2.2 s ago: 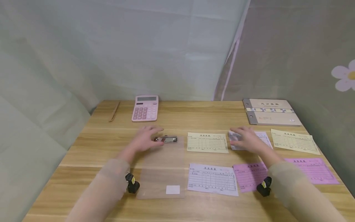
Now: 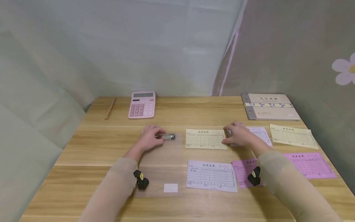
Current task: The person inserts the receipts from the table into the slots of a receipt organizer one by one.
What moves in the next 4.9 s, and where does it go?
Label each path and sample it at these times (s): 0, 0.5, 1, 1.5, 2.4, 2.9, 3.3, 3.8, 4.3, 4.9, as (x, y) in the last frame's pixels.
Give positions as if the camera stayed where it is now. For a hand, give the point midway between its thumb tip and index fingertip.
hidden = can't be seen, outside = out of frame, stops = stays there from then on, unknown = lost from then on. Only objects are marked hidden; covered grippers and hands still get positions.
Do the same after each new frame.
yellow receipt: (206, 139) (206, 139) (206, 138) (206, 139) (204, 142) (203, 140) (200, 132) (194, 147) (187, 153) (177, 154)
right hand: (218, 135) (217, 135) (216, 135) (216, 136) (214, 136) (214, 129) (214, 123) (205, 136) (197, 141) (187, 141)

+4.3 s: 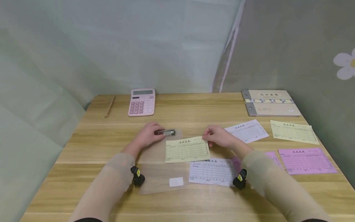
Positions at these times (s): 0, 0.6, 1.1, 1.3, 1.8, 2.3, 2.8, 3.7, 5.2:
yellow receipt: (187, 150) (178, 151) (171, 151) (169, 151) (168, 151) (167, 150) (167, 150) (166, 149) (165, 145)
right hand: (197, 138) (188, 139) (180, 138) (179, 138) (178, 138) (176, 138) stops

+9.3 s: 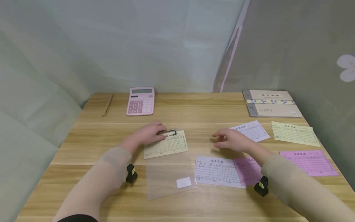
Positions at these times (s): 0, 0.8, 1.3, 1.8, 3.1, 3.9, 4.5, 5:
white receipt: (220, 171) (220, 172) (220, 172) (218, 170) (211, 169) (202, 157) (185, 157) (179, 156)
right hand: (207, 141) (216, 161) (214, 163) (213, 163) (205, 158) (200, 148) (180, 148) (176, 143)

